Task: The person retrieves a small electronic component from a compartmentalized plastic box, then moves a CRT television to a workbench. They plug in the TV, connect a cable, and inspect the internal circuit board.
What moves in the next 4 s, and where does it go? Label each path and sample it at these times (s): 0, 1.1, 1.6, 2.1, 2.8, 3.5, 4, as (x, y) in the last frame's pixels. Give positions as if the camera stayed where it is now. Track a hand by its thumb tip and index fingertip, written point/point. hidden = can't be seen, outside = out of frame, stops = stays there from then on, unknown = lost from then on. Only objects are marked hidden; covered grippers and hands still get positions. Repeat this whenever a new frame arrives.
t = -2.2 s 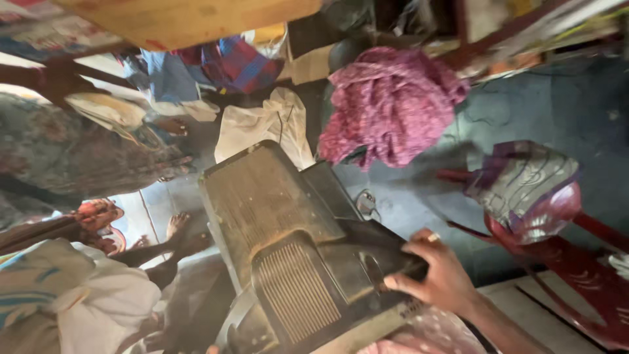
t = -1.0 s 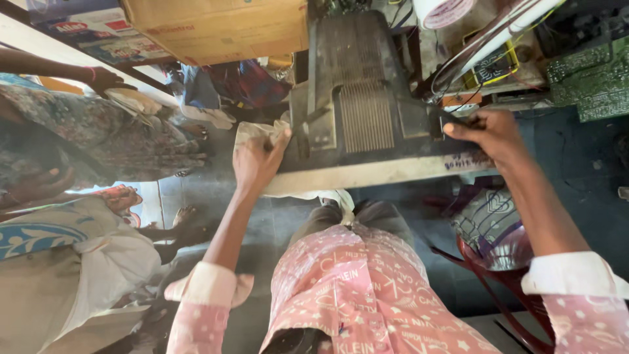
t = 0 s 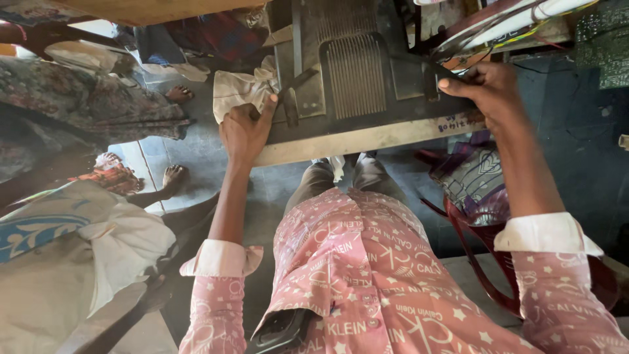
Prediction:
CRT television: (359, 69) (348, 94) (316, 94) (266, 95) (273, 71) (325, 87) (350, 102)
black power cord: hidden hidden hidden hidden hidden (422, 223) (449, 211)
left hand: (275, 98)/(259, 126) (255, 85)/(243, 103) (227, 89)/(219, 104) (191, 93)/(187, 104) (185, 85)/(183, 92) (220, 95)/(218, 95) (332, 171)/(331, 177)
right hand: (445, 89)/(454, 82) (418, 128)/(415, 118) (346, 136)/(352, 128) (307, 149)/(313, 139) (365, 162)/(368, 162) (419, 249)/(422, 256) (470, 213)/(460, 226)

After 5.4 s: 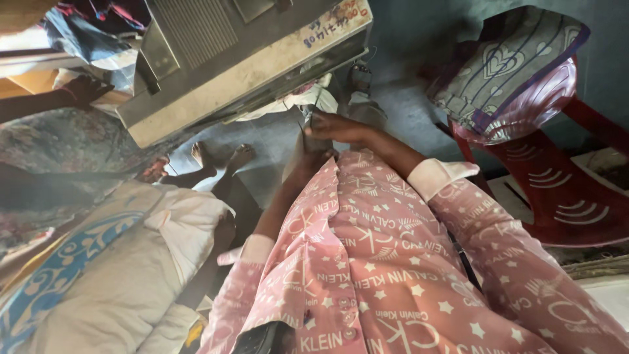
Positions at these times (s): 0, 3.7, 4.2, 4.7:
CRT television: (241, 49) (222, 49) (220, 47) (225, 68)
left hand: (335, 153)/(338, 156) (109, 159)/(118, 133) (104, 163)/(108, 144) (119, 175)/(119, 162)
right hand: (310, 130)/(307, 115) outside unknown

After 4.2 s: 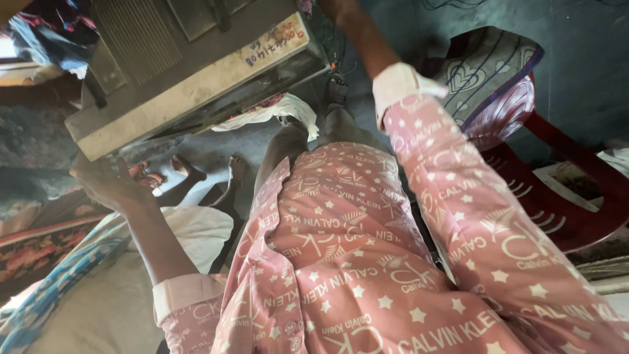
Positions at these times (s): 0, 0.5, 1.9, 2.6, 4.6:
CRT television: (192, 54) (189, 89) stops
gray AV cable with RCA plugs: hidden hidden (352, 127) (334, 119) (267, 156)
left hand: (69, 170)/(76, 151) (82, 182)/(84, 169) (361, 146)/(369, 152) (347, 133)/(345, 135) (254, 177)/(258, 176)

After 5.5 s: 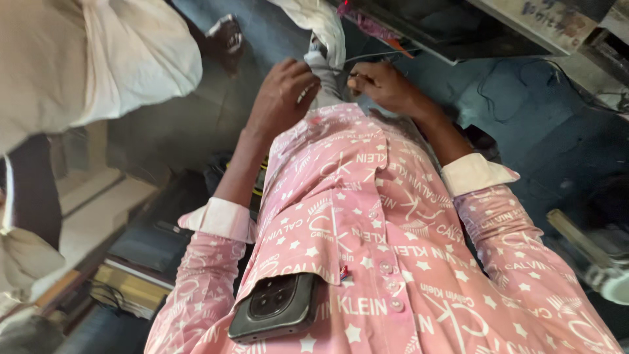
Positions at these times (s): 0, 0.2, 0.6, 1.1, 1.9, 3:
CRT television: (482, 22) (482, 22) (482, 22) (482, 22) (482, 22) outside
gray AV cable with RCA plugs: (339, 72) (332, 76) (334, 76) (330, 77) outside outside
left hand: (318, 88)/(316, 84) (316, 83)/(316, 79) (314, 78)/(306, 60) (317, 62)/(332, 66) outside outside
right hand: (347, 82)/(353, 86) (350, 88)/(355, 99) (355, 84)/(354, 100) (334, 62)/(330, 90) (267, 30)/(274, 21) outside

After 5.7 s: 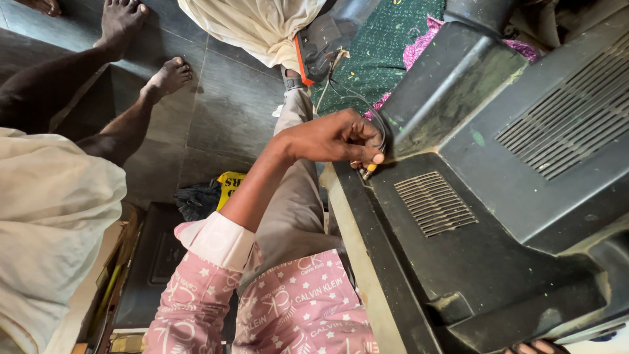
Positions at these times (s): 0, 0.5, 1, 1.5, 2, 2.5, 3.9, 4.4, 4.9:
CRT television: hidden hidden (504, 195) (507, 195) (512, 188) (491, 195) outside outside outside
left hand: (383, 161)/(362, 163) (374, 165)/(366, 162) (379, 152)/(370, 157) (384, 153)/(370, 155) (382, 150)/(377, 147) (377, 148)/(373, 148) unknown

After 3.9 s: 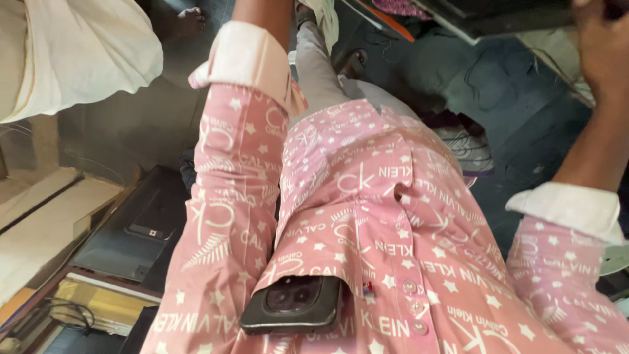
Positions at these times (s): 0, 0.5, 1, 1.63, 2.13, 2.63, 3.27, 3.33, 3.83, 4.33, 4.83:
CRT television: (511, 15) (523, 33) stops

